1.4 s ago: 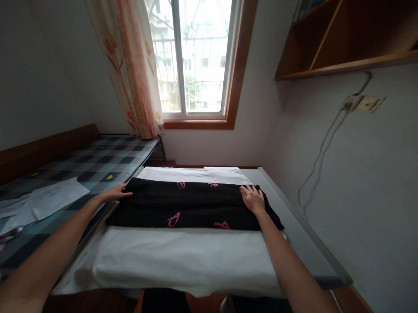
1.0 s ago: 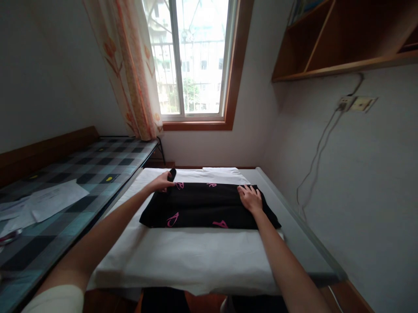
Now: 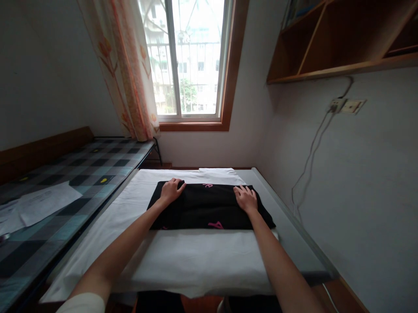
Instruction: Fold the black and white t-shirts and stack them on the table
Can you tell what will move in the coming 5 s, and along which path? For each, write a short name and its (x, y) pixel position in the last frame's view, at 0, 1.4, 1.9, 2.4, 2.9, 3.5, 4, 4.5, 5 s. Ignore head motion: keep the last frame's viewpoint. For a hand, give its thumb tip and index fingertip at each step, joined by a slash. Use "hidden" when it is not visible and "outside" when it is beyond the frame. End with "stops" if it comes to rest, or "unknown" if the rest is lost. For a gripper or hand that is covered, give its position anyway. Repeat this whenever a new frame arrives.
black t-shirt with pink lettering: (208, 207) (205, 206) (208, 206) (208, 206) (208, 206) (209, 206) (209, 207) (201, 205) (193, 205)
left hand: (186, 186)/(182, 184) (185, 198)/(183, 192) (190, 197)/(192, 196) (186, 192)/(182, 183) (195, 200)/(193, 189) (194, 200)/(193, 189) (194, 200)/(193, 189) (194, 200)/(195, 191) (202, 208)/(204, 196)
right hand: (234, 189)/(234, 187) (259, 184)/(254, 181) (257, 184)/(251, 182) (247, 183)/(243, 183) (250, 192)/(255, 191) (247, 187)/(253, 185) (252, 198)/(254, 196) unknown

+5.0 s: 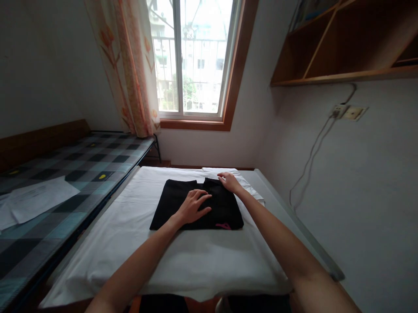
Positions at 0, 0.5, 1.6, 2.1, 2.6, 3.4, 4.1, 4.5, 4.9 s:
black t-shirt with pink lettering: (199, 205) (197, 202) (199, 205) (196, 204) (197, 203) (219, 201) (200, 197) stops
left hand: (209, 209)/(212, 197) (208, 219)/(212, 217) (211, 219)/(207, 196) (165, 186)/(160, 194) (170, 187)/(166, 189) (189, 187)/(186, 183) (196, 175)/(200, 180) (196, 181)/(192, 178) (190, 183)/(182, 175)
right hand: (219, 177)/(216, 177) (211, 177)/(211, 176) (221, 197)/(219, 188) (225, 194)/(232, 200) (223, 191)/(225, 188) (246, 192)/(246, 189) (207, 176)/(202, 173) (199, 198)/(198, 187) (196, 207)/(194, 193)

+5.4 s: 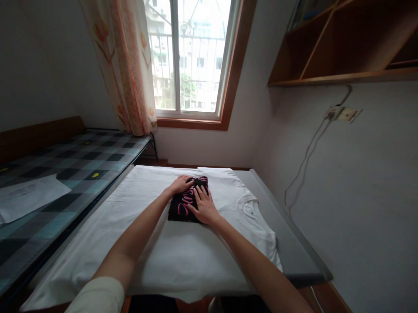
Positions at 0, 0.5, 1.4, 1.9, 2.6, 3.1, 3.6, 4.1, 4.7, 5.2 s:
black t-shirt with pink lettering: (189, 199) (189, 199) (202, 195) stops
left hand: (194, 182)/(195, 179) (190, 177)/(187, 178) (190, 165)/(201, 167) (184, 169)/(188, 167) (189, 181)/(191, 176) (179, 200)/(190, 195) (187, 167)/(194, 168) (178, 172)/(182, 170) (201, 178)/(197, 183) (208, 178)/(202, 185)
right hand: (188, 205)/(192, 190) (199, 209)/(206, 195) (213, 172)/(216, 166) (223, 181)/(226, 176) (220, 191)/(221, 184) (232, 201)/(225, 201) (220, 172)/(218, 170) (225, 176)/(219, 173) (219, 191)/(220, 191) (212, 210)/(213, 213)

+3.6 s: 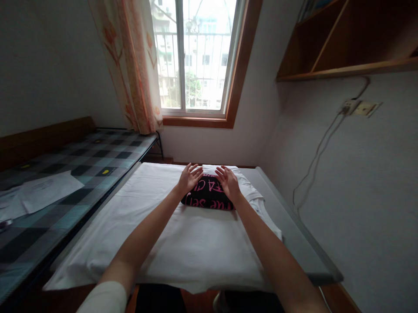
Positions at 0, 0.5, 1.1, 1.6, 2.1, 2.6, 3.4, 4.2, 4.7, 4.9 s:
black t-shirt with pink lettering: (208, 192) (207, 193) (207, 193) (210, 193) (219, 185) (226, 193) (225, 191) (224, 191) (214, 191) (210, 191)
white t-shirt: (187, 223) (187, 223) (187, 223) (187, 223) (187, 223) (187, 223) (187, 223) (187, 223) (178, 222) (178, 221)
left hand: (192, 164)/(199, 165) (184, 170)/(187, 167) (206, 175)/(202, 180) (213, 176)/(207, 182) (209, 165)/(205, 166) (203, 183)/(202, 175) (204, 180)/(201, 182) (197, 182)/(198, 185) (182, 187)/(182, 181) (179, 188)/(179, 182)
right hand: (225, 169)/(222, 167) (230, 173)/(224, 170) (224, 188)/(225, 188) (217, 206)/(217, 210) (234, 181)/(241, 173) (243, 192)/(246, 189) (237, 209)/(238, 203) (238, 195)/(237, 197) unknown

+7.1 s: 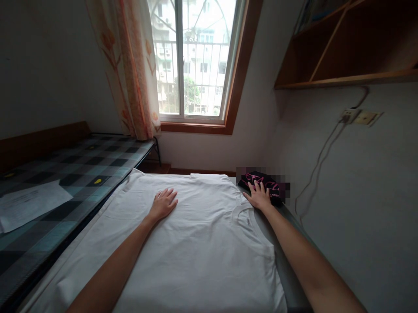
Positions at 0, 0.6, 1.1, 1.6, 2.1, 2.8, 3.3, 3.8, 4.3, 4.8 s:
white t-shirt: (182, 239) (185, 241) (188, 233) (188, 228) (186, 229) (184, 226) (185, 228) (186, 227) (185, 231) (179, 222)
left hand: (176, 200)/(178, 193) (178, 198)/(179, 190) (180, 191)/(180, 185) (179, 192)/(179, 187) (163, 206)/(162, 195) (161, 199)/(159, 190) (159, 201)/(158, 192) (158, 206)/(157, 197) (152, 223)/(152, 211) (149, 214)/(148, 203)
right hand: (244, 191)/(249, 182) (224, 205)/(225, 196) (226, 197)/(227, 191) (224, 202)/(225, 197) (217, 211)/(221, 199) (219, 202)/(221, 195) (219, 205)/(221, 196) (223, 205)/(222, 199) (225, 225)/(224, 213) (217, 212)/(217, 201)

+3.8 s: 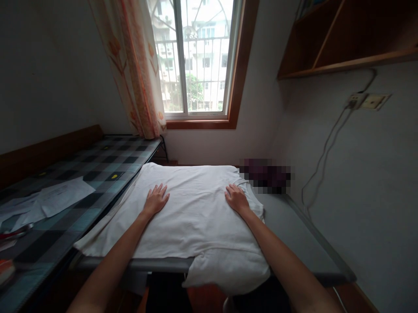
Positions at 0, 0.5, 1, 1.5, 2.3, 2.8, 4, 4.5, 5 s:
white t-shirt: (193, 210) (192, 212) (187, 206) (190, 196) (191, 199) (189, 198) (185, 192) stops
left hand: (168, 195)/(167, 187) (163, 209)/(163, 199) (160, 202)/(159, 193) (167, 188)/(165, 181) (167, 196)/(167, 190) (191, 227)/(197, 227) (193, 193)/(189, 192) (196, 208)/(194, 198) (202, 210)/(203, 199)
right hand: (226, 193)/(225, 188) (229, 210)/(228, 200) (221, 198)/(220, 190) (220, 184)/(220, 179) (228, 192)/(225, 189) (243, 220)/(240, 220) (239, 194)/(239, 198) (239, 206)/(237, 200) (228, 204)/(226, 196)

